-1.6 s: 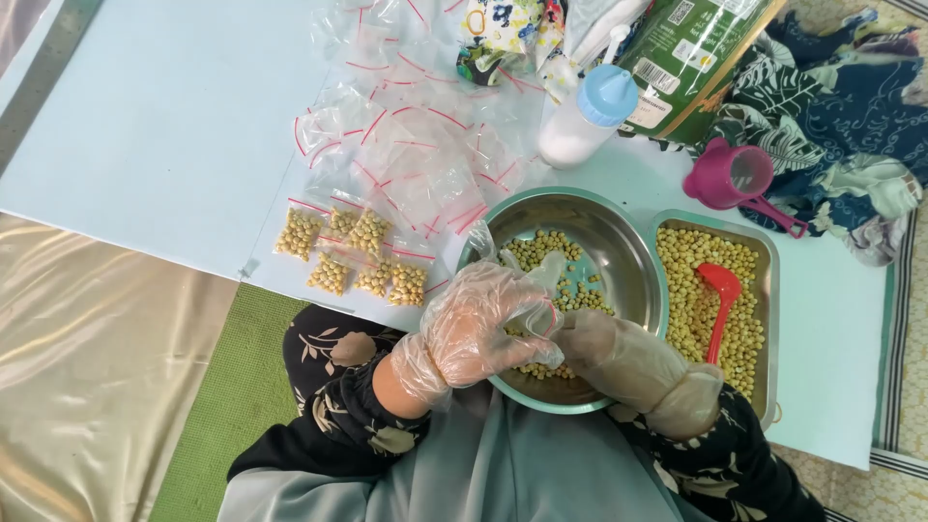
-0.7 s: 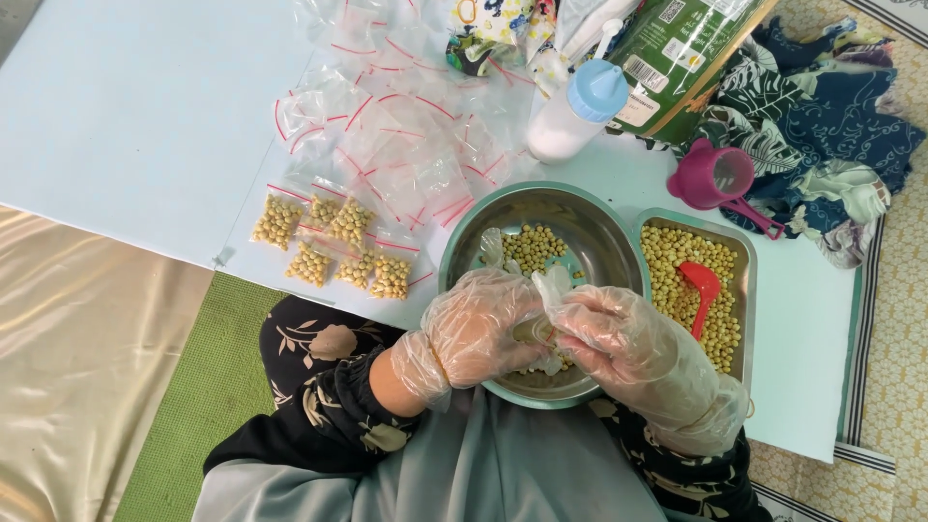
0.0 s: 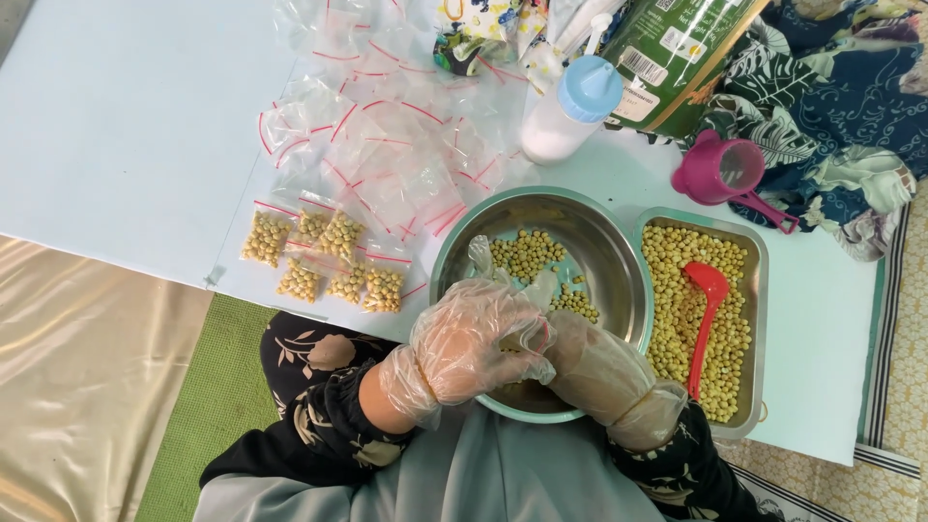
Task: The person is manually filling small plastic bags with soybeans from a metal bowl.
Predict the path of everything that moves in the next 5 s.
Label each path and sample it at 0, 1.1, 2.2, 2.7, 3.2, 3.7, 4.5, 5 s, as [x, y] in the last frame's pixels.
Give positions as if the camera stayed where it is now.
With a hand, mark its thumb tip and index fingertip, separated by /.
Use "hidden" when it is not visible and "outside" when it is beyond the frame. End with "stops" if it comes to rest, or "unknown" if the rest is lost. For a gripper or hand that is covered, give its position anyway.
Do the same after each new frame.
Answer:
right hand: [511, 364]/[521, 331] [548, 354]/[539, 336] [548, 354]/[536, 352] [590, 350]/[592, 347] [556, 352]/[560, 352] [550, 357]/[545, 346] [525, 370]/[526, 332] [595, 344]/[582, 324]

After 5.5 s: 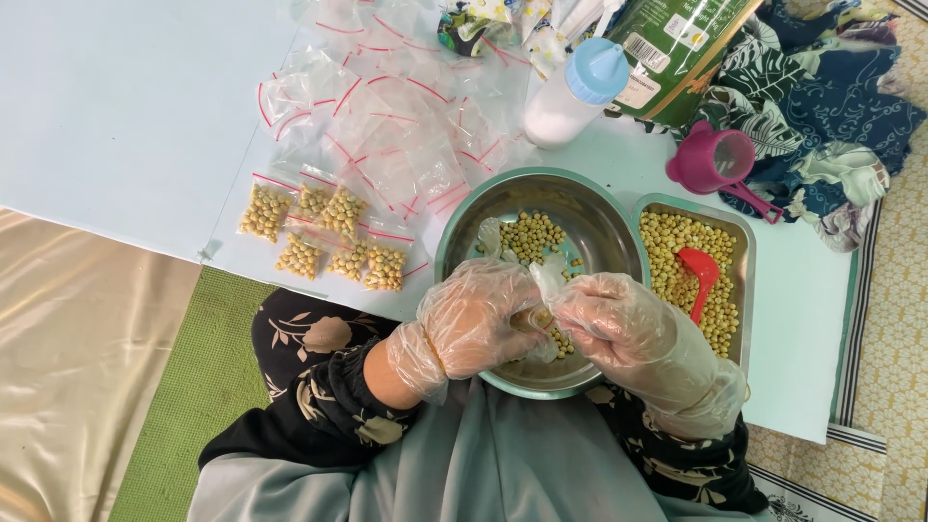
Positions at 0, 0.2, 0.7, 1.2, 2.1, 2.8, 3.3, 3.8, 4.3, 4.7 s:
right hand: [565, 327]/[558, 314] [562, 327]/[550, 312] [539, 352]/[546, 316] [538, 333]/[540, 306] [564, 320]/[564, 313] [514, 342]/[520, 304] [517, 347]/[517, 313] [583, 329]/[570, 311] [566, 322]/[551, 306] [589, 313]/[578, 307]

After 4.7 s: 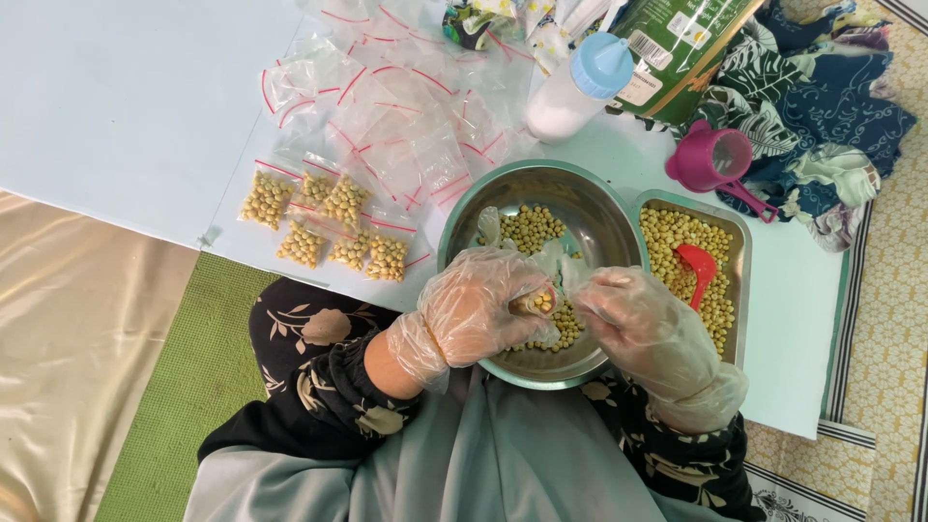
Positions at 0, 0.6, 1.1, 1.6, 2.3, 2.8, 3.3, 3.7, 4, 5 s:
small clear zip bag of soybeans: [535, 302] [532, 303] [537, 303] [547, 306] [570, 308] [572, 301] [573, 304] [563, 302] [567, 302] [559, 306]
left hand: [538, 326]/[527, 306] [542, 328]/[525, 304] [542, 327]/[523, 304] [558, 333]/[564, 294] [571, 345]/[572, 277] [564, 335]/[570, 291] [536, 272]/[558, 253] [575, 333]/[565, 301] [576, 323]/[574, 305] [573, 317]/[572, 311]
right hand: [588, 308]/[577, 303] [525, 330]/[529, 307] [582, 322]/[576, 307] [579, 327]/[577, 321] [603, 319]/[604, 321] [616, 304]/[618, 280] [596, 289]/[606, 283] [588, 300]/[594, 309] [585, 307]/[590, 307] [550, 321]/[564, 315]

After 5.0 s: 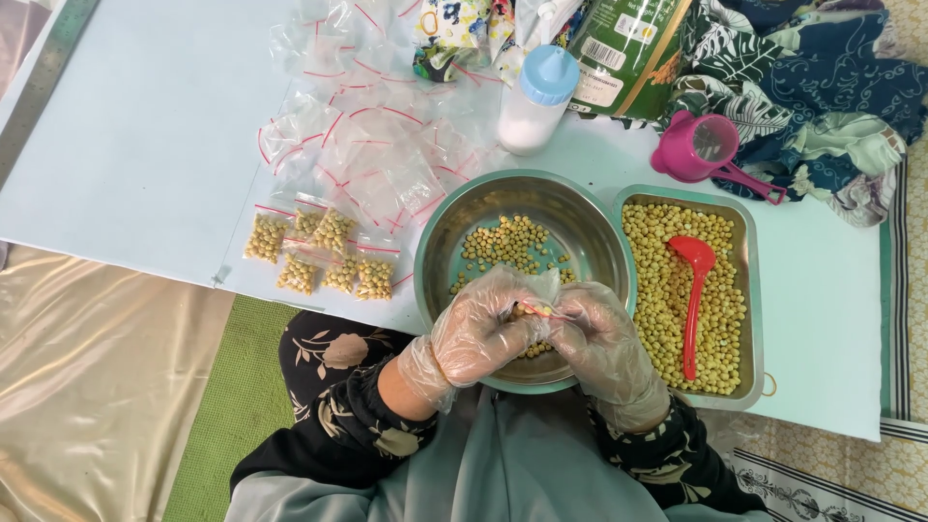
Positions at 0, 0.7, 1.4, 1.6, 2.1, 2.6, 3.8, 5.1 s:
small clear zip bag of soybeans: [535, 309] [537, 310] [532, 305] [532, 303] [532, 311] [540, 317] [531, 329] [537, 329]
left hand: [541, 316]/[538, 309] [537, 318]/[532, 309] [535, 315]/[527, 306] [528, 310]/[527, 303] [530, 311]/[534, 306] [528, 317]/[534, 310] [515, 323]/[524, 315] [513, 324]/[530, 325]
right hand: [536, 325]/[550, 319] [538, 325]/[549, 313] [534, 324]/[547, 311] [534, 321]/[543, 314] [540, 319]/[547, 306] [557, 318]/[564, 312] [551, 323]/[555, 324] [560, 325]/[558, 327]

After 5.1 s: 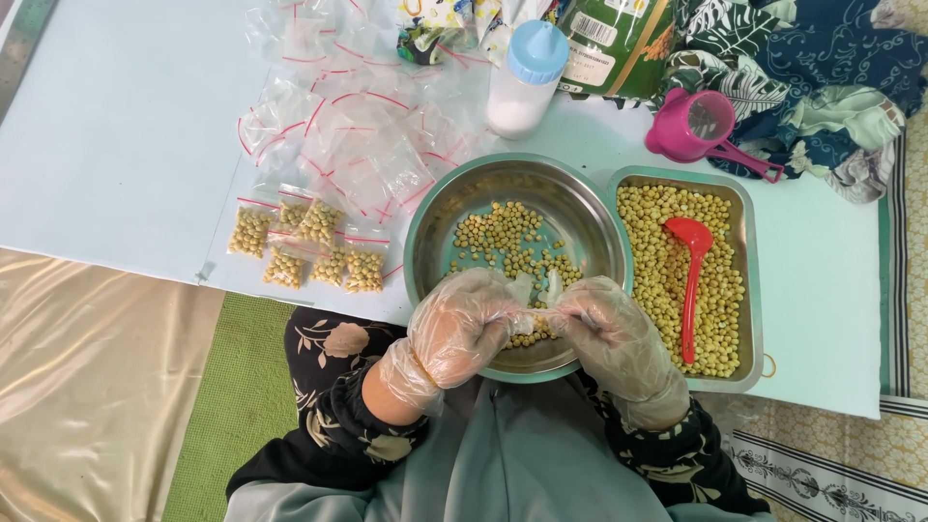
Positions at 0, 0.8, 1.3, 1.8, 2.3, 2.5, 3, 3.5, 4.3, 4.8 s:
small clear zip bag of soybeans: [532, 322] [530, 323] [527, 328] [529, 328] [522, 335] [528, 339] [518, 335] [521, 334] [526, 339] [525, 343]
left hand: [507, 318]/[524, 319] [509, 318]/[524, 316] [513, 322]/[524, 319] [508, 319]/[523, 321] [502, 333]/[502, 325] [509, 338]/[508, 327] [506, 333]/[508, 315] [500, 326]/[505, 323] [493, 348]/[500, 331] [501, 345]/[504, 329]
right hand: [555, 317]/[553, 319] [545, 316]/[553, 325] [538, 320]/[539, 317] [544, 320]/[543, 325] [545, 340]/[546, 325] [543, 344]/[538, 326] [532, 339]/[530, 326] [543, 328]/[544, 327] [552, 342]/[554, 334] [542, 348]/[547, 333]

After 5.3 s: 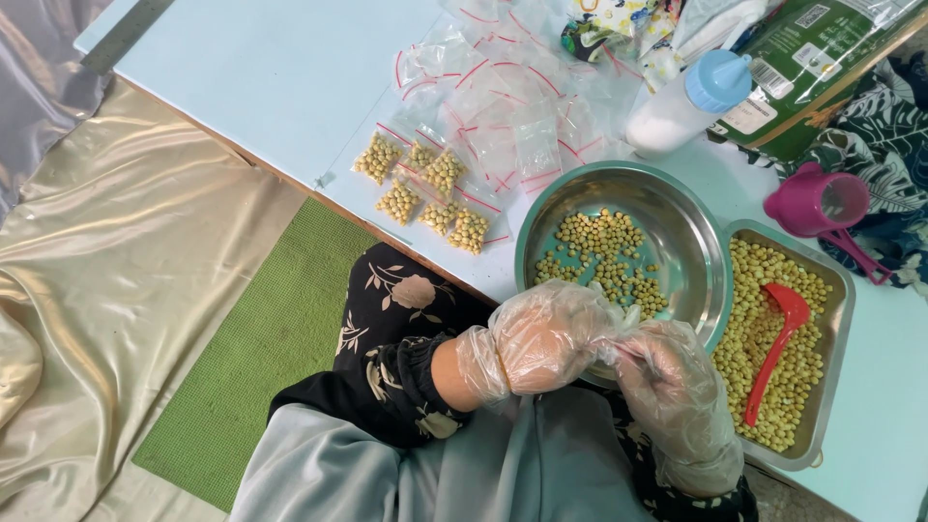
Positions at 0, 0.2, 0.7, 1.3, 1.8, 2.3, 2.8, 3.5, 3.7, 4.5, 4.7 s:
small clear zip bag of soybeans: [609, 351] [608, 346] [613, 350] [597, 357] [490, 303] [493, 266] [495, 240] hidden hidden hidden hidden
left hand: [601, 347]/[612, 323] [591, 336]/[598, 318] [600, 342]/[599, 333] [569, 355]/[571, 338] [471, 313]/[474, 288] [483, 274]/[487, 251] [495, 269]/[488, 243] [550, 300]/[565, 250] [564, 302]/[584, 253] [576, 254]/[575, 189] [574, 254]/[574, 191]
right hand: [615, 360]/[614, 346] [616, 356]/[626, 353] [627, 361]/[637, 348] [624, 375]/[625, 368] [608, 330]/[608, 308] [516, 255]/[505, 251] [508, 220]/[537, 218] [623, 231]/[609, 204] [616, 250]/[599, 220] [551, 124]/[555, 97] [553, 119]/[560, 110]

